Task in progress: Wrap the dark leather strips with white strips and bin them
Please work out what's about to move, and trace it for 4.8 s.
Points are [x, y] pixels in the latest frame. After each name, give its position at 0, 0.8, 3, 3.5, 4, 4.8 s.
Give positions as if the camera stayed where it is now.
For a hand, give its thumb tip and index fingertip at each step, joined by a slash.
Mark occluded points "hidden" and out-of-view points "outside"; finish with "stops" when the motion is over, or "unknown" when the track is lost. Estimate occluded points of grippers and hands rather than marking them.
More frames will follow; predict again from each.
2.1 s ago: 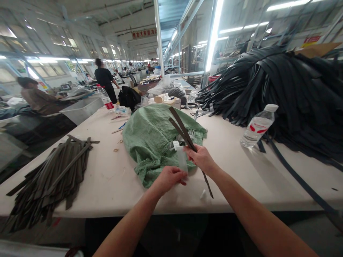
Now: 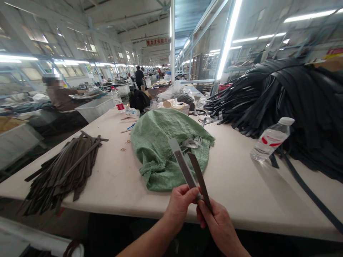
dark leather strip: [191, 183] [181, 188] hidden hidden hidden hidden
dark leather strip: [204, 190] [192, 191] [226, 179] [225, 166] [276, 197] [208, 174]
dark leather strip: hidden hidden hidden [211, 171] [265, 198] [204, 175]
translucent white sleeve: [183, 166] [184, 192] hidden hidden hidden hidden
left hand: [194, 182]/[198, 184] [178, 175]/[180, 177] [65, 154]/[65, 164] [200, 184]/[198, 189] [207, 142]/[207, 144] [198, 193]/[195, 191]
right hand: [198, 201]/[194, 208] [186, 199]/[183, 207] [218, 175]/[215, 175] [220, 164]/[211, 158] [264, 195]/[253, 192] [195, 179]/[195, 171]

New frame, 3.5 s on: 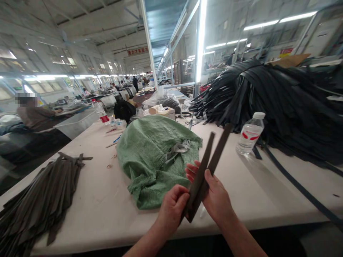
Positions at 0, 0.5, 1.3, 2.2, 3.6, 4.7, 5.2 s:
dark leather strip: [211, 170] [262, 192] [197, 179] [263, 215] [221, 237] [208, 210] [196, 202]
dark leather strip: [199, 176] [253, 195] [194, 181] [240, 225] [220, 220] [199, 208] [185, 199]
translucent white sleeve: hidden hidden [186, 187] [176, 173] [177, 174] [183, 184] [174, 181]
left hand: [191, 193]/[190, 198] [193, 145]/[194, 147] [189, 203]/[187, 201] [180, 173]/[181, 175] [184, 177]/[184, 179] [195, 199]/[200, 204] [183, 190]/[188, 186]
right hand: [206, 168]/[197, 163] [251, 192]/[242, 190] [185, 189]/[185, 179] [246, 225]/[243, 232] [237, 241]/[234, 232] [207, 225]/[202, 229] [193, 214]/[189, 219]

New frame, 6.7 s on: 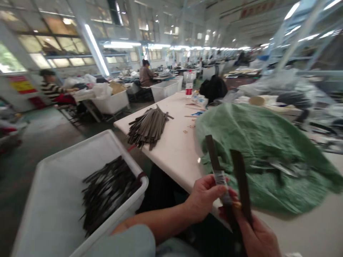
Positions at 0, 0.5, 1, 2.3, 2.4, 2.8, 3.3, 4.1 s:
dark leather strip: [244, 200] [307, 227] outside outside outside [312, 183] [340, 180] [282, 181]
dark leather strip: [222, 187] [97, 164] hidden hidden hidden hidden hidden hidden
translucent white sleeve: [221, 181] [96, 167] hidden hidden hidden hidden hidden hidden
translucent white sleeve: hidden hidden hidden [298, 180] [300, 180] [291, 170] [274, 158] hidden
left hand: [225, 185]/[226, 180] [102, 166]/[101, 163] [133, 147]/[134, 148] [283, 180]/[286, 183] [281, 181]/[284, 184] [291, 160]/[291, 163] [260, 147]/[252, 146] [259, 187]/[254, 190]

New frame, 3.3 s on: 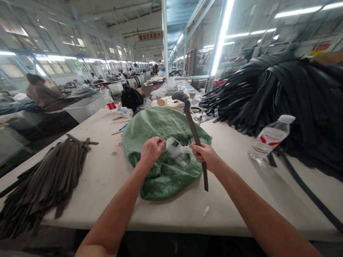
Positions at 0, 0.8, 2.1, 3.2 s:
dark leather strip: [199, 146] [186, 159] [236, 222] [199, 185]
translucent white sleeve: [174, 148] hidden [184, 159] [188, 164]
left hand: [165, 143]/[162, 144] [170, 181]/[171, 183] [189, 165]/[190, 167] [200, 186]/[203, 185]
right hand: [190, 146]/[191, 149] [183, 161]/[186, 166] [244, 236]/[242, 231] [205, 204]/[203, 216]

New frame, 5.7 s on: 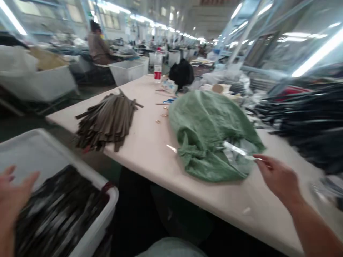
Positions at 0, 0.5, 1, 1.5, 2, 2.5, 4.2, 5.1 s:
translucent white sleeve: [238, 151] [234, 149] [261, 162] [263, 188] [197, 90] [55, 144] hidden hidden
translucent white sleeve: hidden hidden hidden [257, 187] [247, 177] hidden hidden [251, 179]
bunch of dark leather strips: hidden hidden hidden hidden hidden hidden [154, 120] [313, 189]
right hand: [257, 157]/[254, 156] [244, 146]/[246, 151] [270, 173]/[265, 166] [274, 203]/[272, 194] [285, 198]/[278, 191] [217, 145]/[213, 137] [144, 111]/[143, 113] [298, 174]/[299, 175]

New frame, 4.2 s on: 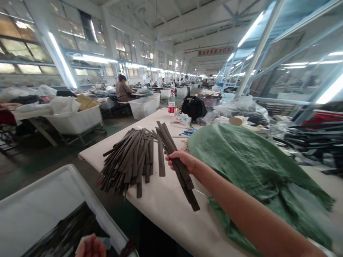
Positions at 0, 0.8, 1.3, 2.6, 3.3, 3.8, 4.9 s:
translucent white sleeve: hidden hidden [142, 233] [163, 245] outside outside outside
bunch of dark leather strips: [177, 163] outside outside outside hidden hidden hidden
right hand: [167, 153]/[165, 155] outside outside outside outside outside outside

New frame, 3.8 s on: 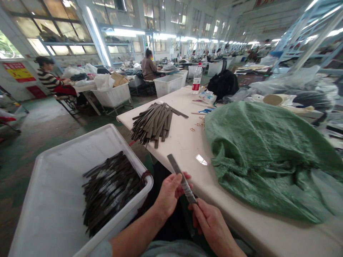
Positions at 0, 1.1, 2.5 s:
left hand: [179, 172]/[184, 171] [183, 181]/[187, 181] unknown
right hand: [192, 203]/[190, 214] [187, 202]/[186, 213] outside

